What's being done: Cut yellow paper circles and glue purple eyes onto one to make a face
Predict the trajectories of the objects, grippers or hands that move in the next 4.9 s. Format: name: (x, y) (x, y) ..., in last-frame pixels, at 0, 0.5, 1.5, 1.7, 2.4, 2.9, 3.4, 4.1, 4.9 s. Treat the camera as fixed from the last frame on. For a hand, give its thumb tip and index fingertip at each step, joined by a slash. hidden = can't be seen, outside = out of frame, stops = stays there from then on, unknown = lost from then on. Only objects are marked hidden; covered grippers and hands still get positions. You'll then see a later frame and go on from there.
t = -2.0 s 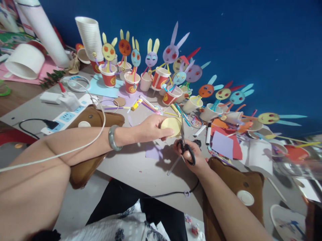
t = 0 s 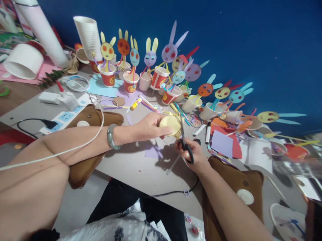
left hand: (173, 131)/(168, 133) (171, 130)/(169, 131) (170, 127)/(168, 130) (170, 127)/(169, 129) (172, 131)/(169, 132) (171, 130)/(168, 132) (171, 130)/(171, 130) (172, 129)/(170, 130) (170, 126)/(171, 126)
right hand: (179, 153)/(178, 150) (180, 152)/(182, 152) (181, 151)/(182, 151) (181, 152)/(182, 152) (184, 154)/(183, 153) (184, 153)/(183, 153) (183, 153)/(182, 152) (184, 153)/(183, 152) (186, 154)/(184, 152)

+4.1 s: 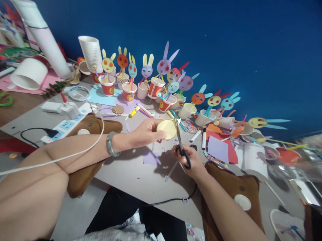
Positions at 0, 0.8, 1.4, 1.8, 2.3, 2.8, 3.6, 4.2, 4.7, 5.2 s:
black-handled scissors: (181, 147) (181, 147) (181, 145) (194, 141) (180, 143) (164, 150) (163, 151) (163, 152) (173, 145) (183, 144)
large yellow paper circle: (167, 129) (166, 127) (166, 124) (162, 113) (158, 119) (145, 130) (126, 133) stops
yellow paper scrap with small drawn circles: hidden hidden (160, 146) (160, 146) (160, 146) (160, 146) (160, 146) (160, 146) (168, 146) (175, 143)
left hand: (167, 136)/(166, 137) (166, 133)/(167, 133) (164, 129)/(166, 130) (160, 116)/(159, 121) (152, 121)/(156, 118) (141, 125)/(142, 129) (133, 121)/(139, 124) (143, 122)/(144, 126) (155, 97)/(152, 107) (132, 132)/(132, 135)
right hand: (180, 158)/(179, 158) (182, 160)/(180, 158) (177, 155)/(179, 157) (181, 147)/(184, 151) (172, 147)/(175, 151) (166, 154)/(170, 153) (169, 155)/(170, 154) (169, 155)/(170, 154) (173, 151)/(177, 149) (174, 147)/(184, 146)

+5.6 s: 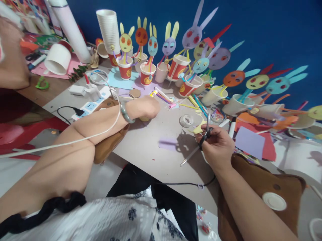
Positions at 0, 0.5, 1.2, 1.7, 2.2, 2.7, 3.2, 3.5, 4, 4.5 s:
black-handled scissors: (207, 132) (208, 133) (191, 146) (194, 148) (214, 133) (211, 134) (219, 132) (219, 133) (215, 135) (197, 135)
yellow paper scrap with small drawn circles: (199, 128) (199, 128) (194, 126) (193, 126) (193, 127) (197, 133) (200, 128) (200, 128) (200, 109) (198, 100)
left hand: (147, 114)/(146, 118) (158, 112)/(158, 117) (199, 143)/(191, 132) (191, 137)/(187, 128) (188, 132)/(192, 127) (192, 144)/(189, 134) (197, 133)/(187, 126) (197, 139)/(190, 134) (198, 115)/(189, 117) (198, 107)/(191, 109)
right hand: (194, 136)/(206, 135) (195, 136)/(206, 136) (189, 140)/(193, 146) (186, 143)/(191, 147) (191, 135)/(202, 138) (188, 139)/(200, 140) (196, 135)/(206, 138) (196, 135)/(205, 139) (198, 138)/(198, 136) (185, 142)/(190, 144)

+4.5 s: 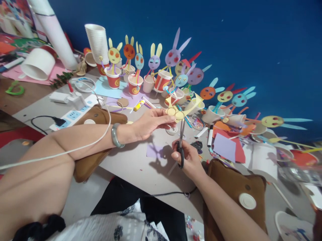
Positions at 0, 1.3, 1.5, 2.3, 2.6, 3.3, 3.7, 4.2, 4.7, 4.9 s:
yellow paper scrap with small drawn circles: (176, 114) (179, 127) (179, 127) (179, 126) (179, 125) (178, 123) (177, 123) (178, 122) (177, 121) (175, 121)
left hand: (179, 117)/(173, 119) (181, 131)/(171, 131) (182, 131)/(172, 130) (182, 130)/(171, 130) (182, 130)/(171, 130) (179, 127)/(171, 127) (178, 126)/(171, 125) (178, 125)/(171, 124) (183, 129)/(176, 128) (184, 129)/(176, 130)
right hand: (170, 151)/(175, 152) (176, 151)/(177, 152) (176, 151)/(177, 152) (177, 152)/(178, 154) (177, 152)/(179, 154) (175, 153)/(179, 155) (175, 152)/(178, 155) stops

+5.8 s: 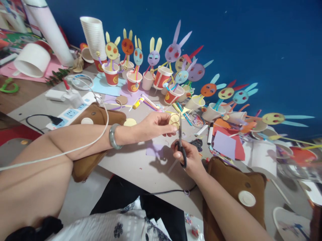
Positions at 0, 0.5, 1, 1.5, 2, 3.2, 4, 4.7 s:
right hand: (172, 152)/(177, 154) (174, 152)/(177, 154) (174, 154)/(178, 155) (174, 155)/(178, 155) (176, 155)/(179, 155) (176, 156)/(179, 155) (178, 157)/(179, 154) (179, 156)/(179, 154)

